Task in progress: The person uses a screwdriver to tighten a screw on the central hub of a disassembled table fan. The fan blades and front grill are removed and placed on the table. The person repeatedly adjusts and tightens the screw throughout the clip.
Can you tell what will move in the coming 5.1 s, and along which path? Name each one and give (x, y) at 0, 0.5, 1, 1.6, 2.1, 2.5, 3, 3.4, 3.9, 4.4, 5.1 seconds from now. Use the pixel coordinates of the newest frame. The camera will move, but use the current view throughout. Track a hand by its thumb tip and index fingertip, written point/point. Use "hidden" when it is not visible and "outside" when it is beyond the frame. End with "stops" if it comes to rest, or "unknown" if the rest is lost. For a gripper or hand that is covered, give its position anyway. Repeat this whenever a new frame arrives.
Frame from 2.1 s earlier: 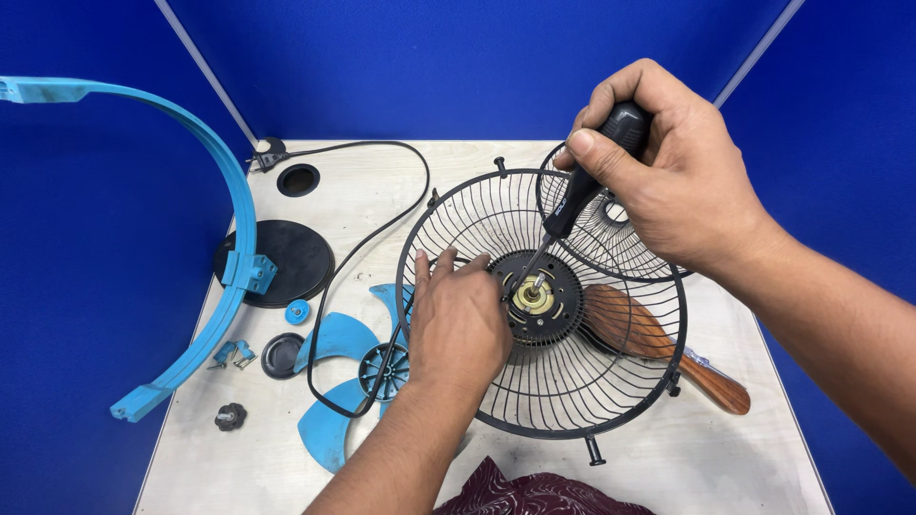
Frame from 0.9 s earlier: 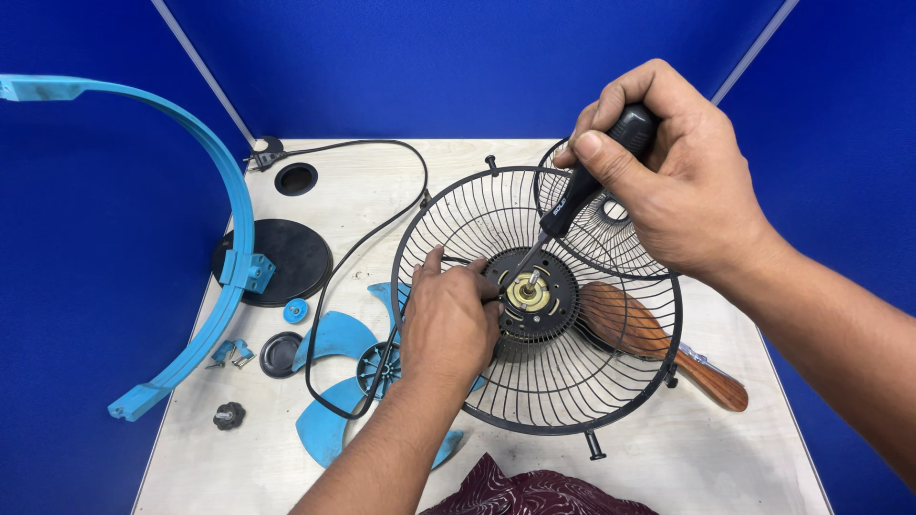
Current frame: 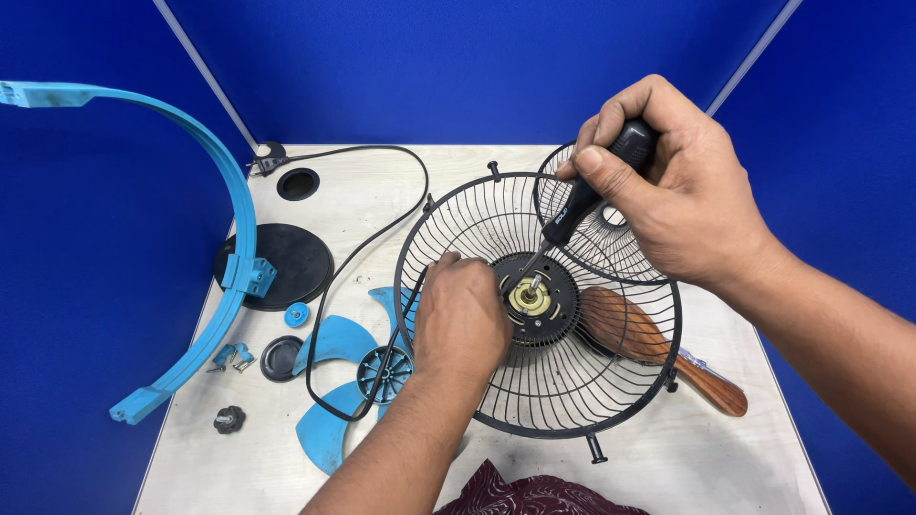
black-handled screwdriver: (575, 210) (579, 209) (617, 193) (613, 201) (606, 210) (601, 223) (638, 196) (632, 210) (608, 234) (593, 246) (590, 251)
left hand: (479, 296)/(485, 292) (484, 303)/(492, 289) (485, 291)/(495, 281) (503, 307)/(502, 296) (485, 299)/(503, 288) (487, 302)/(500, 292) (492, 289)/(501, 279) (481, 283)/(492, 287) (490, 301)/(507, 298) (495, 305)/(510, 307) (500, 310)/(516, 307)
right hand: (581, 155)/(601, 142) (591, 145)/(612, 134) (649, 119)/(667, 113) (640, 132)/(661, 124) (634, 141)/(651, 135) (624, 166)/(644, 155) (679, 132)/(712, 121) (673, 149)/(705, 136) (631, 187)/(660, 177) (612, 205)/(637, 189) (606, 224)/(634, 203)

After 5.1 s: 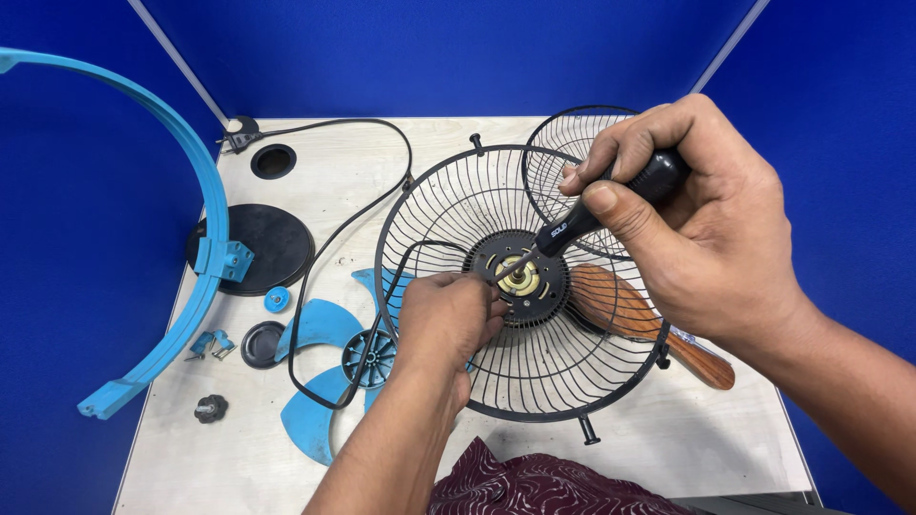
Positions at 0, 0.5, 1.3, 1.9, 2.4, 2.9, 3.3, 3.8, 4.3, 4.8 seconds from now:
black-handled screwdriver: (577, 223) (575, 225) (576, 194) (536, 206) (538, 191) (542, 196) (537, 197) (533, 165) (521, 175) (521, 181)
left hand: (486, 289)/(502, 286) (482, 278)/(501, 283) (477, 291)/(481, 272) (476, 287)/(482, 276) (474, 284)/(484, 268) (474, 285)/(486, 265) (474, 281)/(487, 257) (474, 280)/(487, 256) (476, 285)/(484, 258) (476, 282)/(482, 264)
right hand: (593, 193)/(622, 170) (589, 200)/(618, 175) (584, 189)/(598, 121) (528, 189)/(557, 132) (537, 159)/(553, 117) (542, 137)/(571, 133) (511, 156)/(553, 130) (514, 169)/(514, 94) (503, 187)/(525, 129) (490, 145)/(524, 78)

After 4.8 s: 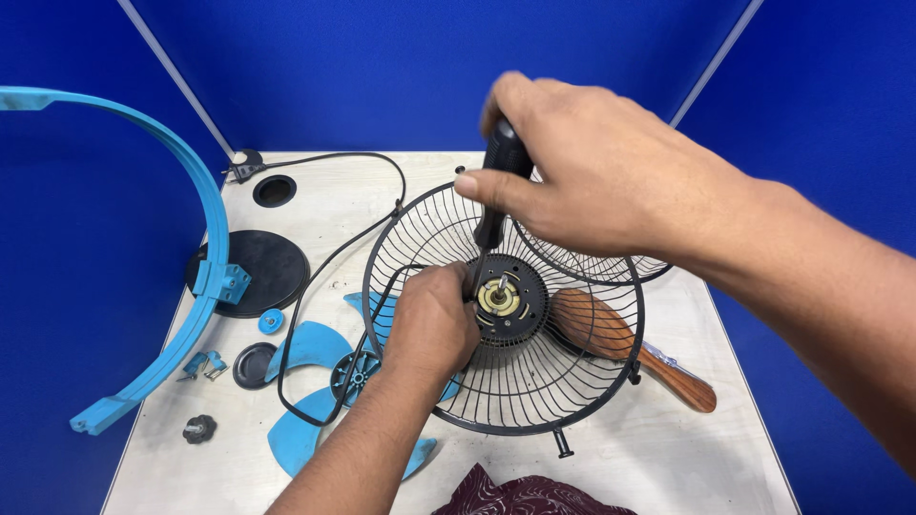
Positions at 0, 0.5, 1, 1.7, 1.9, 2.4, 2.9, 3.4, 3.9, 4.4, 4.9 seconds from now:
black-handled screwdriver: (495, 209) (502, 219) (511, 212) (505, 218) (509, 202) (492, 203) (504, 203) (499, 205) (502, 209) (523, 227) (514, 209)
large black fan grill with motor hub: (502, 300) (504, 298) (503, 301) (501, 301) (502, 299) (502, 302) (506, 302) (502, 297) (499, 307) (486, 311) (496, 299)
left hand: (462, 304)/(468, 287) (467, 309)/(468, 286) (474, 317)/(465, 285) (473, 317)/(464, 291) (472, 317)/(466, 289) (472, 319)/(467, 283) (474, 318)/(469, 286) (467, 308)/(469, 287) (460, 309)/(472, 288) (382, 279)/(370, 252) (384, 270)/(384, 258)
right hand: (465, 177)/(497, 119) (473, 203)/(490, 156) (494, 206)/(493, 151) (501, 201)/(538, 168) (497, 208)/(517, 154) (461, 203)/(487, 143) (477, 202)/(504, 134) (470, 209)/(500, 146) (491, 224)/(525, 166) (513, 202)/(573, 184) (500, 231)/(545, 181)

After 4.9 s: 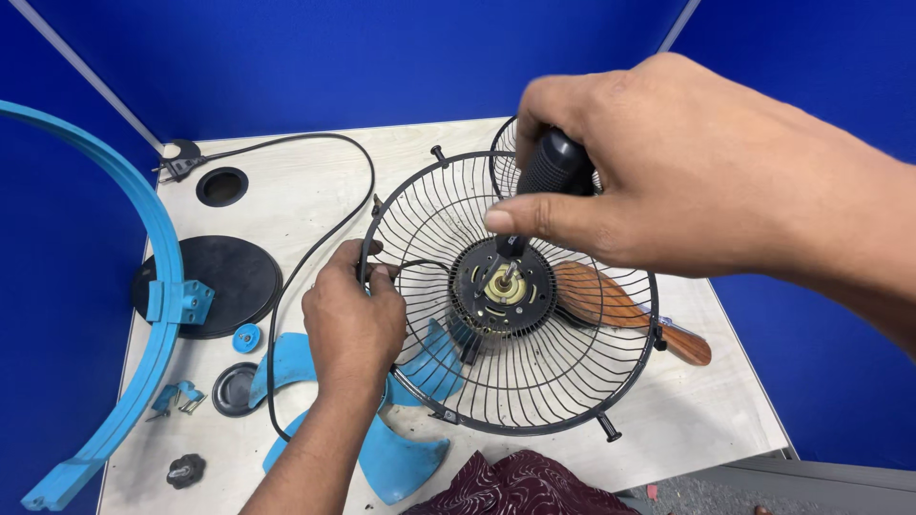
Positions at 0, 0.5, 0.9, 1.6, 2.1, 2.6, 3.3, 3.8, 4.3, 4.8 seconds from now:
black-handled screwdriver: (532, 193) (558, 176) (675, 49) (666, 243) hidden hidden (572, 148) (559, 151) (557, 155) (523, 173)
left hand: (378, 273)/(375, 258) (380, 278)/(378, 265) (382, 276)/(378, 264) (369, 255)/(351, 229) (541, 283)/(534, 294) (484, 326)/(475, 328) (460, 309)/(445, 282) (462, 313)/(447, 294) (465, 308)/(454, 294) (483, 284)/(472, 258)
right hand: (521, 220)/(563, 158) (551, 137)/(603, 136) (651, 42)/(675, 61) (567, 152)/(562, 157) unknown

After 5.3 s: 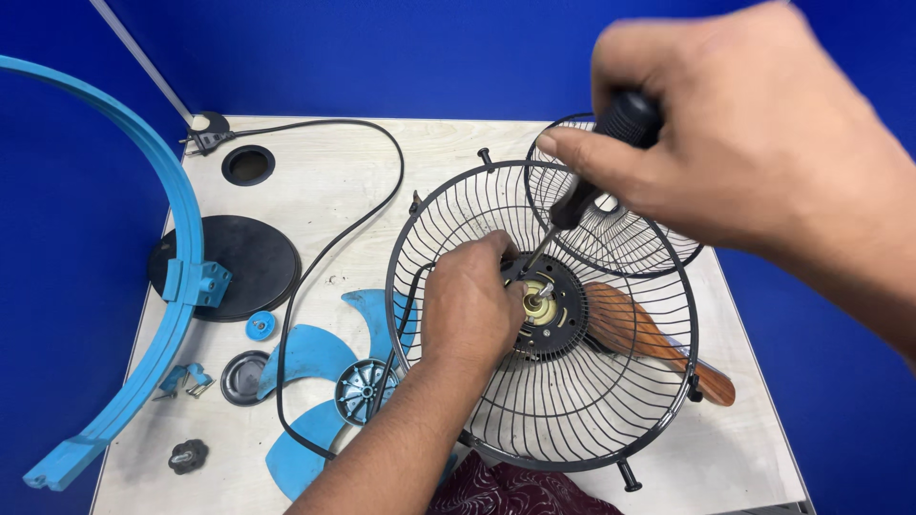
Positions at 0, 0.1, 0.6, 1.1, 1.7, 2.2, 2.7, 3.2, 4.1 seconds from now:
left hand: (521, 287)/(510, 259) (521, 285)/(511, 259) (518, 291)/(511, 259) (519, 291)/(510, 258) (516, 288)/(508, 256) (539, 245)/(540, 236) (564, 242)/(557, 218) (579, 235)/(572, 189) (592, 229)/(581, 183)
right hand: (570, 149)/(617, 109) (570, 152)/(607, 101) (586, 161)/(621, 121) (584, 165)/(629, 109) (596, 154)/(637, 103) (571, 169)/(592, 114) (570, 168)/(580, 110) (589, 156)/(611, 99) (589, 158)/(617, 113)

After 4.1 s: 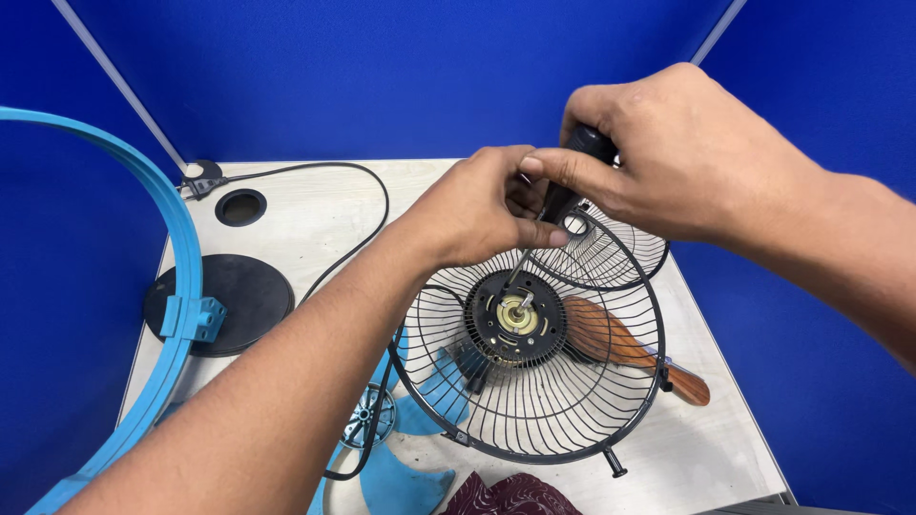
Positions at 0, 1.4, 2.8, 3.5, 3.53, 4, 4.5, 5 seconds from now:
black-handled screwdriver: (558, 200) (552, 188) (553, 206) (558, 201) (556, 200) (549, 195) (557, 201) (544, 215)
left hand: (561, 240)/(547, 200) (555, 237)/(541, 207) (398, 274)/(403, 291) (397, 275)/(400, 294) (397, 275)/(400, 294) (401, 278)/(397, 290) (399, 279)/(392, 292) (392, 285)/(381, 296)
right hand: (549, 178)/(570, 137) (569, 151)/(567, 112) (563, 181)/(575, 132) (562, 165)/(593, 133) (563, 165)/(593, 132) (550, 153)/(552, 123) (556, 148)/(579, 125) (538, 168)/(553, 142)

